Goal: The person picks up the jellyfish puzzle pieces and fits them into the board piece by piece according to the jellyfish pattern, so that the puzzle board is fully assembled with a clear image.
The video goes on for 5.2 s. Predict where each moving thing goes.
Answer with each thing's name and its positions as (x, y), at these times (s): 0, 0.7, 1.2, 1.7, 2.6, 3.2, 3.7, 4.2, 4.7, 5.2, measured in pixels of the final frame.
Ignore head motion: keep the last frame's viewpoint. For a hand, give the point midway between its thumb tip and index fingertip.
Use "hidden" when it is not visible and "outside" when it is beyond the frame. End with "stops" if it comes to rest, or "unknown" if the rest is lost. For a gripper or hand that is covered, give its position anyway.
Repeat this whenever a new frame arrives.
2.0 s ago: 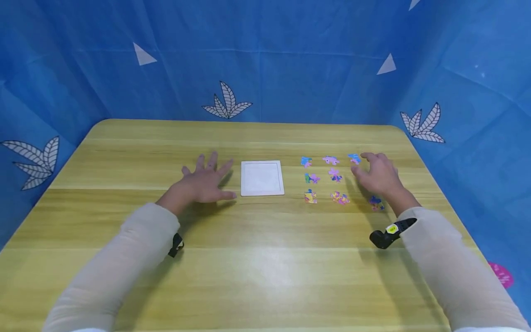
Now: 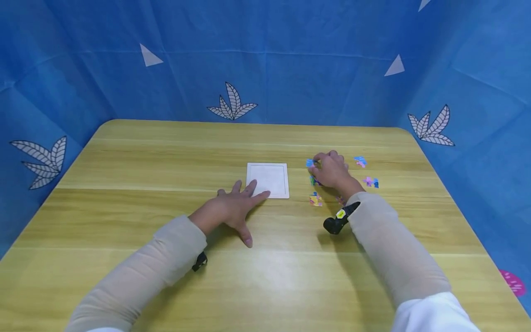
blue corner puzzle piece with pink tab: (311, 163) (304, 163) (278, 167) (262, 170) (255, 170) stops
right hand: (312, 163) (306, 162) (281, 162) (264, 166) (257, 167) (258, 164) (258, 163) (261, 160) (289, 158) (317, 158)

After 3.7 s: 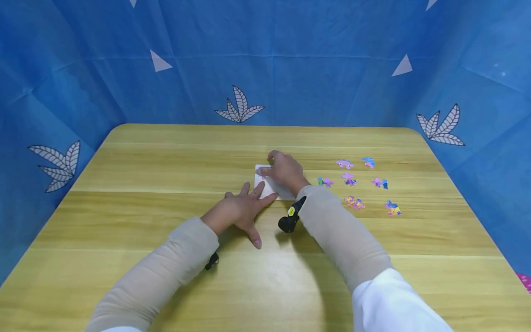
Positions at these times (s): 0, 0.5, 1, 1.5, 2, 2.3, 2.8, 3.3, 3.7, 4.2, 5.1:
pink jellyfish face puzzle piece: (345, 164) (345, 164) (345, 164) (344, 164) (343, 164) (343, 164) (344, 163) (343, 162) (341, 160) (334, 160) (304, 164)
right hand: (266, 164) (268, 162) (296, 159) (324, 159) (343, 163) (343, 164) (342, 164) (343, 162) (339, 158) (332, 158) (307, 162)

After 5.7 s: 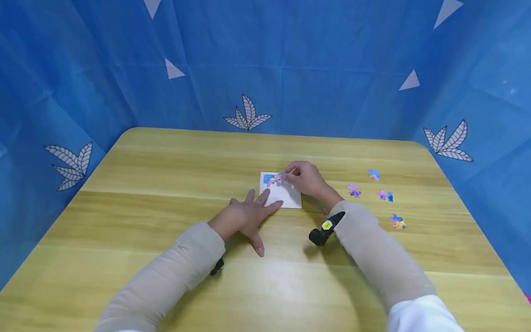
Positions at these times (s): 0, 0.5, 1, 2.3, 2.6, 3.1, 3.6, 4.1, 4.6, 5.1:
light blue and pink corner puzzle piece: (374, 174) (374, 174) (374, 174) (374, 174) (374, 174) (374, 173) (373, 173) (370, 172) (357, 168) (336, 172)
right hand: (286, 175) (282, 177) (284, 178) (300, 175) (325, 173) (368, 168) (374, 179) (371, 173) (359, 165) (337, 169)

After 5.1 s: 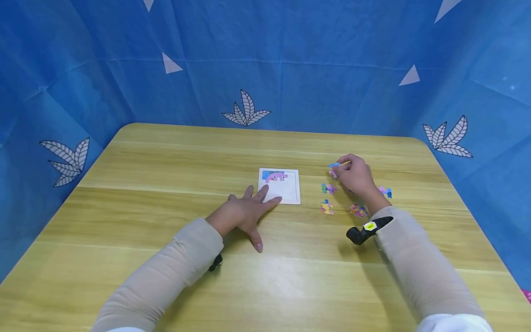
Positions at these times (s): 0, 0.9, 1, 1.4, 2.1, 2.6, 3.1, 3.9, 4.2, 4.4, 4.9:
light blue and pink corner puzzle piece: (334, 169) (300, 174) (298, 174) (292, 176) stops
right hand: (336, 165) (303, 171) (300, 171) (294, 173) (292, 173) (293, 173) (294, 173) (294, 174) (295, 172) (301, 169) (324, 180)

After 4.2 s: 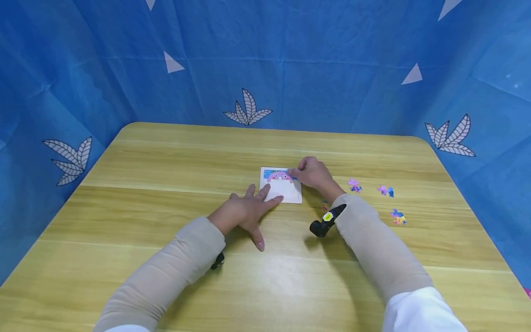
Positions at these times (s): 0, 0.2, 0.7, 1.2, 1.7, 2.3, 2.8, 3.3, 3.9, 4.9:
green and pink edge puzzle piece: hidden (328, 189) (328, 189) (328, 187) (326, 187) (320, 182) (300, 180) (277, 183) (270, 183) (271, 184)
right hand: (296, 172) (303, 168) (326, 180) (326, 187) (321, 187) (317, 183) (302, 174) (280, 179) (274, 180) (275, 181)

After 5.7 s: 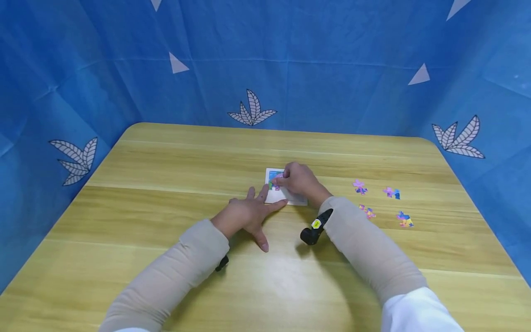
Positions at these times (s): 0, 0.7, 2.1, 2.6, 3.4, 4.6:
right hand: (281, 182) (281, 181) (282, 180) (282, 181) (308, 177) (357, 186)

